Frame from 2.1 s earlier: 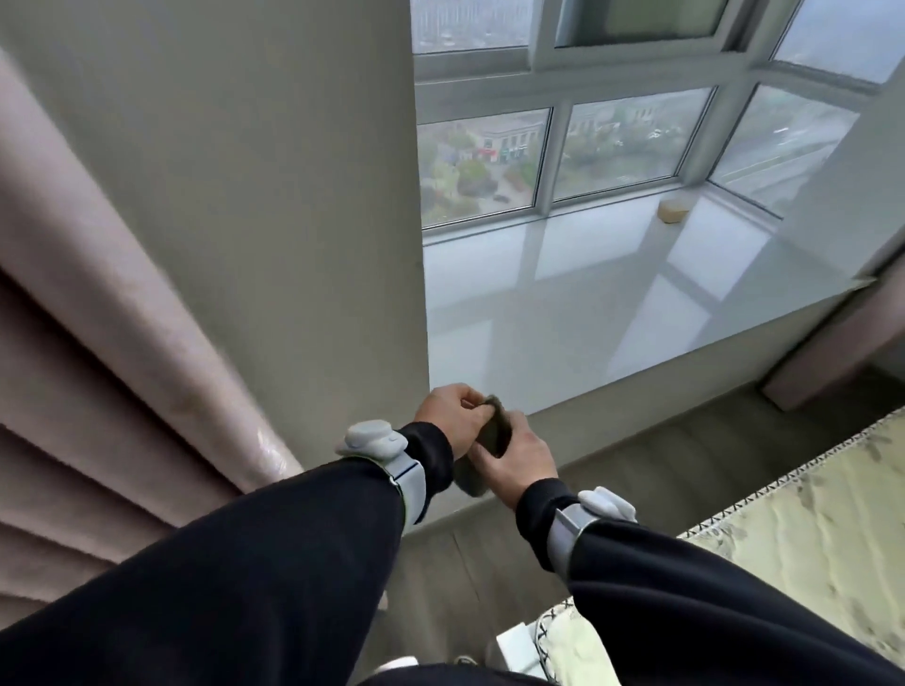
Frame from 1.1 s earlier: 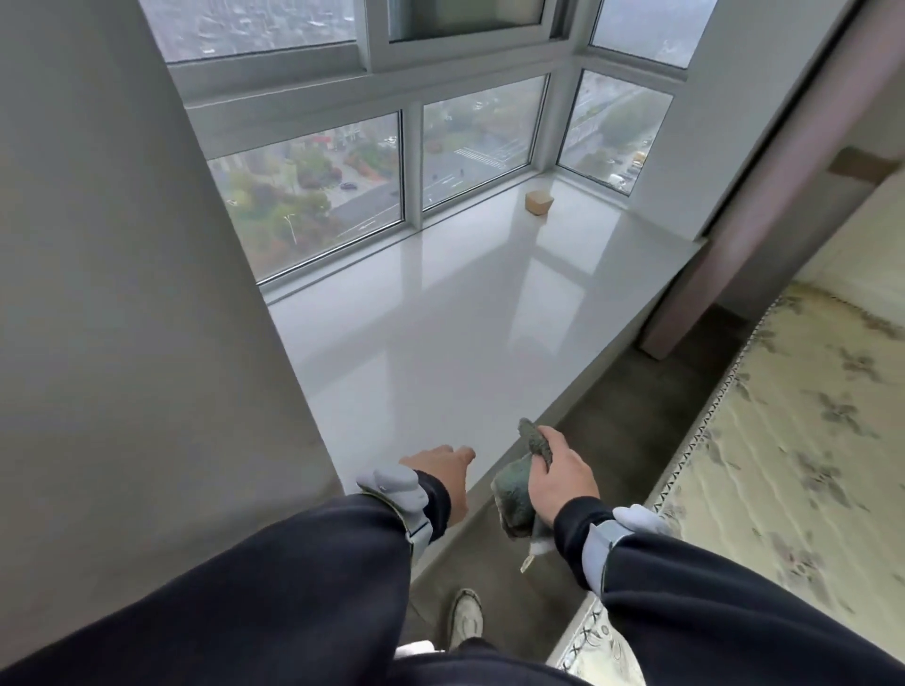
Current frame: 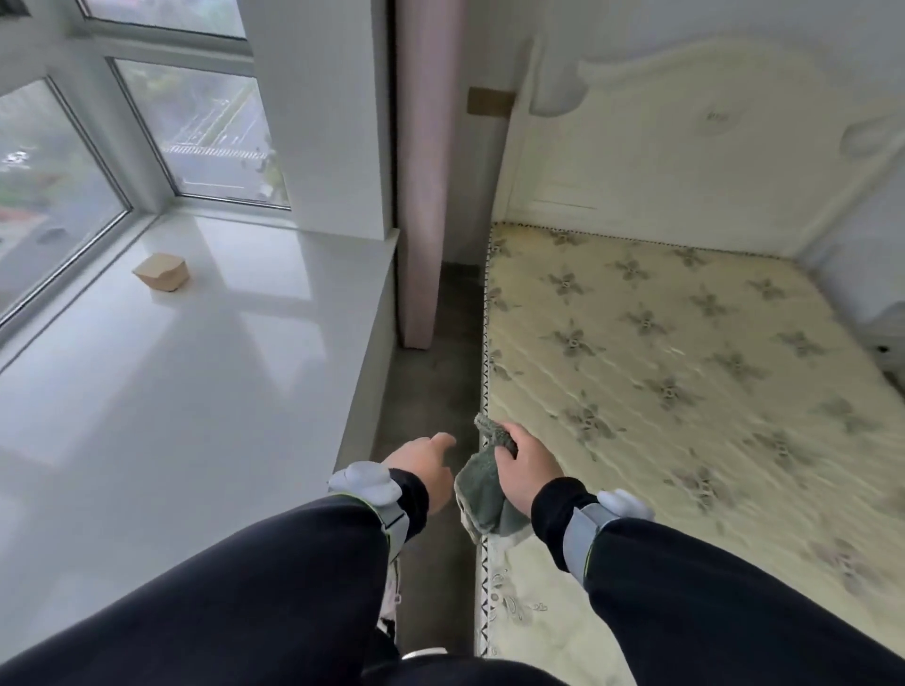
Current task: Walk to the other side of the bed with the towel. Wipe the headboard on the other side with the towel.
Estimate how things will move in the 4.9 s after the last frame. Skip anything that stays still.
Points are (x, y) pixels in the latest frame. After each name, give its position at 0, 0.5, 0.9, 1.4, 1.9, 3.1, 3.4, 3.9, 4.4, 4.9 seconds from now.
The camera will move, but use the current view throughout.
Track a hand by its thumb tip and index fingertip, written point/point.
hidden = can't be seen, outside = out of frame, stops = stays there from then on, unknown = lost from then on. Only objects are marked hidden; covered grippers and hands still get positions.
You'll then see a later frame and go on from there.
gray-green towel: (484, 484) (461, 334) (465, 298) (490, 232) (509, 200) (511, 117) (522, 108) (537, 88) (548, 95) (525, 116)
left hand: (442, 461)/(450, 433) (423, 318)/(438, 304) (426, 286)/(439, 276) (481, 211)/(487, 194) (498, 170)/(499, 178) (507, 99)/(508, 104) (513, 87)/(516, 91) (521, 52)/(525, 51) (539, 70)/(547, 67) (511, 98)/(516, 96)
right hand: (499, 445)/(493, 420) (475, 306)/(474, 294) (478, 273)/(477, 264) (494, 210)/(484, 208) (505, 170)/(504, 174) (511, 97)/(510, 100) (529, 91)/(529, 95) (552, 68)/(553, 72) (564, 76)/(566, 79) (538, 99)/(539, 106)

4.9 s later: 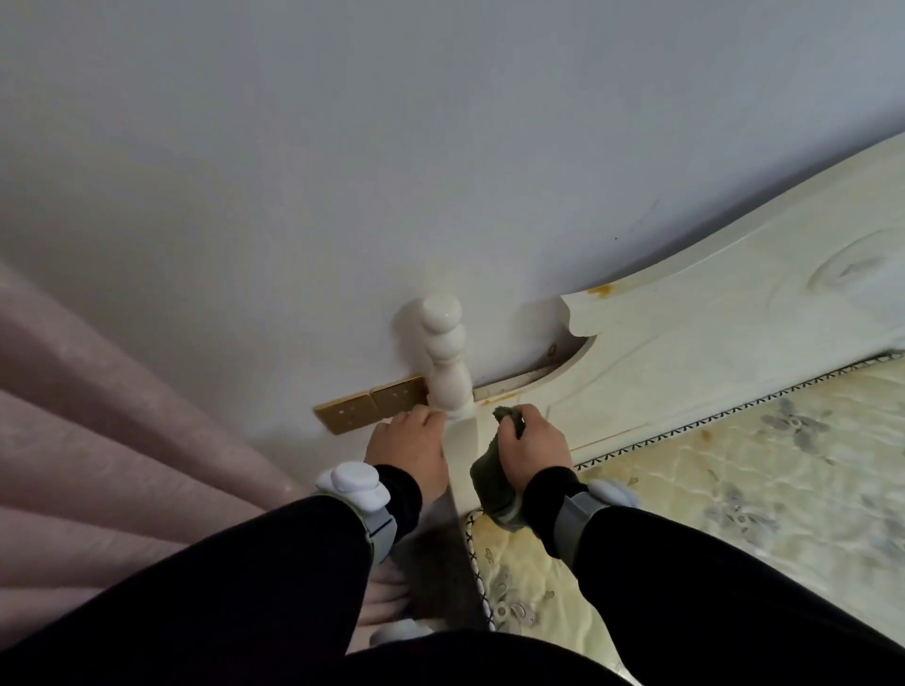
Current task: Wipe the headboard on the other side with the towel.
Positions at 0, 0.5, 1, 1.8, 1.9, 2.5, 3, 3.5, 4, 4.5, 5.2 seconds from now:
gray-green towel: (492, 475) (461, 451) (454, 422) (499, 480) (504, 478) (489, 421) (493, 407) (522, 457) (518, 403) (509, 406) (487, 473)
left hand: (438, 446)/(444, 413) (434, 443)/(439, 405) (433, 439)/(433, 391) (441, 461)/(468, 422) (442, 464)/(476, 415) (453, 474)/(482, 408) (454, 479)/(476, 416) (461, 471)/(477, 414) (458, 471)/(477, 417) (458, 470)/(475, 418) (471, 463)/(478, 412)
right hand: (507, 418)/(509, 416) (472, 399)/(465, 402) (460, 370)/(456, 378) (503, 428)/(507, 430) (504, 428)/(507, 425) (491, 422)/(491, 406) (508, 427)/(495, 397) (526, 414)/(523, 390) (523, 409)/(520, 395) (518, 411)/(510, 396) (489, 435)/(485, 407)

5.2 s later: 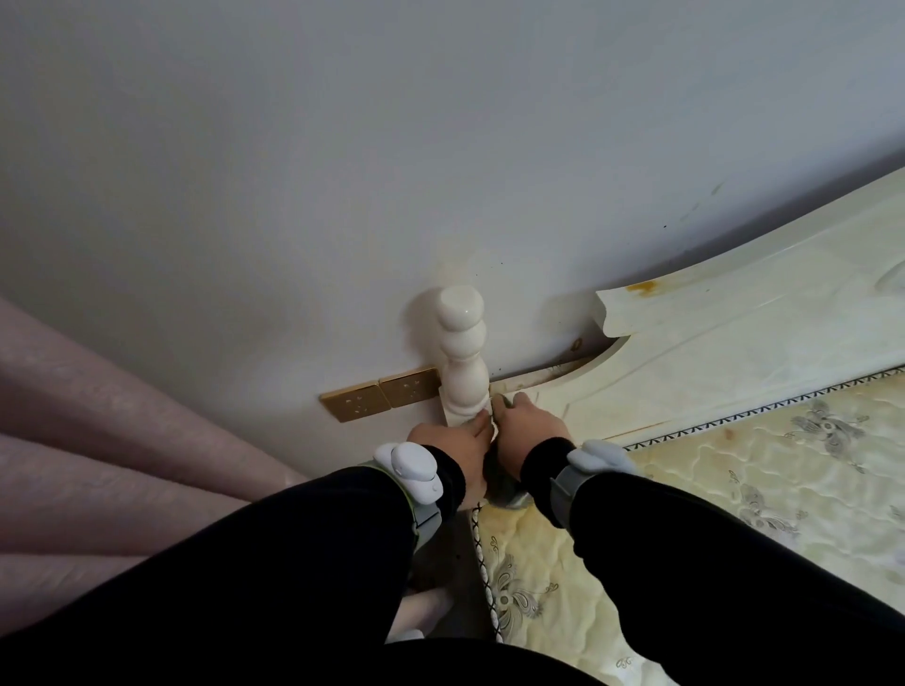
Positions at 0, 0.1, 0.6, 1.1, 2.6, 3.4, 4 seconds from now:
gray-green towel: (499, 475) (501, 469) (545, 452) (564, 442) (603, 399) (614, 369) (653, 372)
left hand: (484, 467)/(493, 411) (477, 468)/(494, 414) (470, 470)/(491, 417) (479, 458)/(478, 440) (555, 377)/(612, 289) (552, 371)/(611, 288) (557, 362)/(610, 289)
right hand: (504, 435)/(501, 404) (518, 422)/(512, 395) (556, 410)/(555, 388) (592, 389)/(594, 388) (662, 332)/(661, 330) (657, 322)/(657, 329) (728, 288)/(720, 287)

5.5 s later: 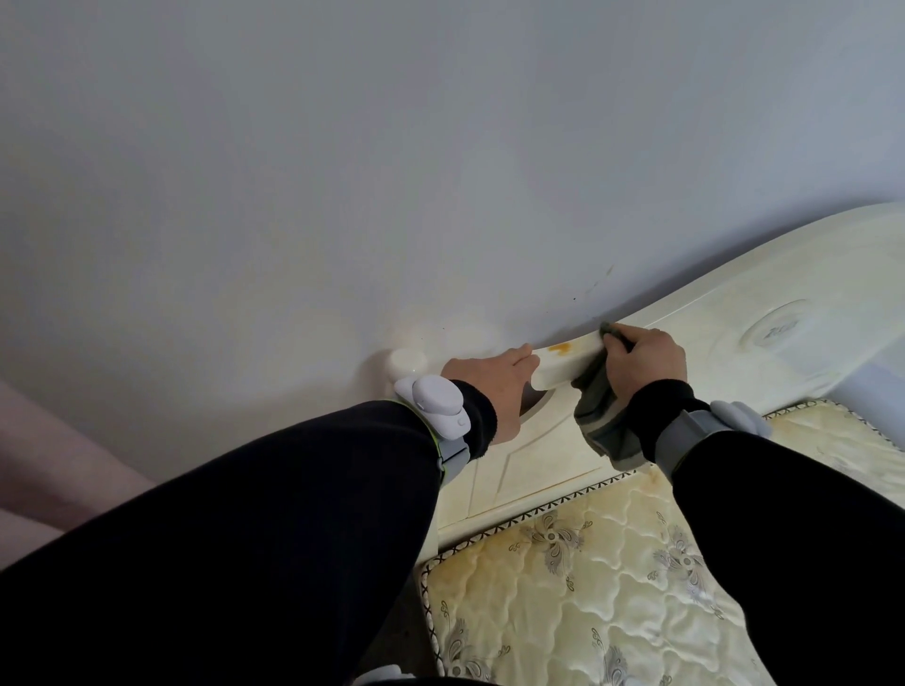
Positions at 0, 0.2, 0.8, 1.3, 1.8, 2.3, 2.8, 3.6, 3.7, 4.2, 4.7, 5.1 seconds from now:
gray-green towel: (601, 406) (598, 413) (606, 403) (591, 412) (599, 411) (589, 419) (604, 420) (590, 418) (587, 416) (595, 417) (584, 420) (592, 421)
left hand: (500, 404)/(535, 350) (500, 403)/(537, 348) (503, 403)/(536, 348) (501, 403)/(536, 347) (501, 405)/(535, 348) (500, 407)/(535, 348) (521, 392)/(538, 351) (532, 397)/(536, 349) (531, 397)/(535, 348) (528, 402)/(535, 350) (508, 417)/(531, 353) (504, 417)/(530, 354)
right hand: (612, 336)/(603, 329) (607, 343)/(598, 333) (614, 336)/(603, 327) (604, 351)/(594, 337) (606, 345)/(594, 335) (603, 355)/(589, 339) (605, 350)/(595, 338) (592, 355)/(582, 344) (598, 356)/(585, 343) (604, 351)/(587, 337) (596, 363)/(577, 343) (604, 360)/(580, 340)

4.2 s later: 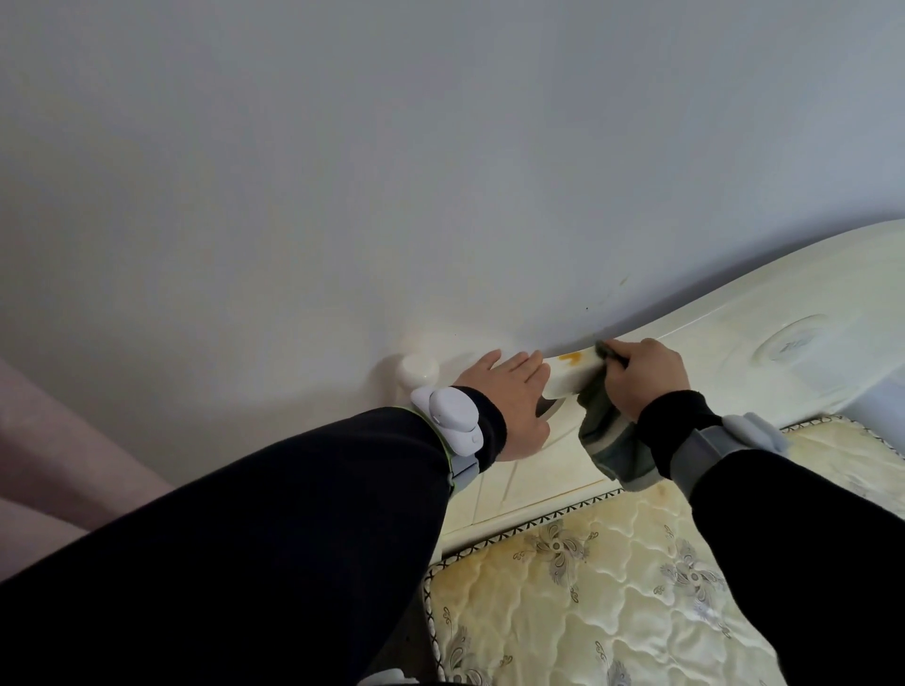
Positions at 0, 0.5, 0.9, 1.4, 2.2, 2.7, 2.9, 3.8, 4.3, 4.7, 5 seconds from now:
gray-green towel: (605, 427) (594, 430) (602, 431) (591, 429) (593, 428) (607, 430) (590, 429) (595, 433) (574, 433) (571, 433) (577, 430)
left hand: (538, 410)/(546, 358) (518, 425)/(542, 361) (513, 424)/(541, 362) (508, 423)/(541, 361) (501, 428)/(541, 362) (500, 428)/(542, 362) (499, 428)/(541, 361) (503, 427)/(539, 361) (503, 427)/(544, 359) (510, 421)/(547, 360) (535, 409)/(543, 362)
right hand: (616, 361)/(599, 347) (608, 373)/(588, 352) (616, 370)/(592, 349) (600, 373)/(583, 360) (608, 373)/(585, 358) (608, 371)/(589, 357) (602, 377)/(579, 354) (596, 376)/(578, 373) (580, 381)/(560, 367) stops

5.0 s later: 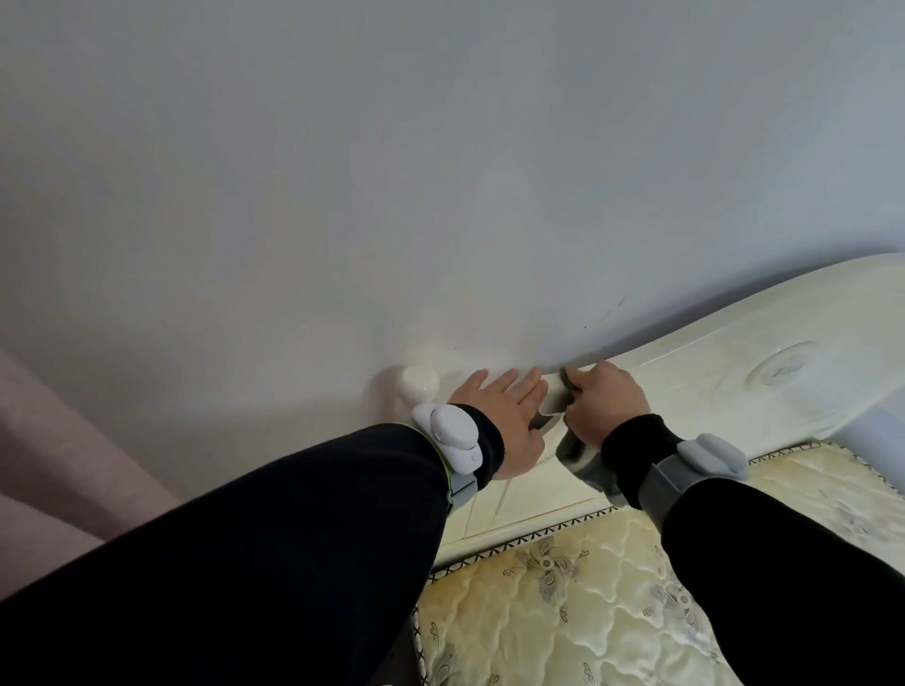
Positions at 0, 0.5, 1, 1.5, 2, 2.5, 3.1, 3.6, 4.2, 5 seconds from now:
gray-green towel: (574, 447) (567, 450) (567, 457) (592, 450) (569, 440) (561, 441) (575, 541) (542, 519) (561, 424) (596, 383)
left hand: (534, 425)/(543, 378) (532, 425)/(543, 378) (507, 439)/(543, 379) (498, 441)/(543, 379) (497, 442)/(540, 380) (500, 442)/(542, 379) (529, 469)/(548, 434) (559, 456)/(555, 441) (526, 408)/(530, 355) (498, 439)/(539, 376)
right hand: (578, 402)/(565, 384) (580, 407)/(564, 380) (588, 393)/(573, 376) (597, 384)/(588, 383) (573, 393)/(559, 389) (564, 397)/(553, 391) (592, 469)/(605, 419) (564, 460)/(575, 431) (559, 387)/(558, 369) (601, 399)/(589, 364)

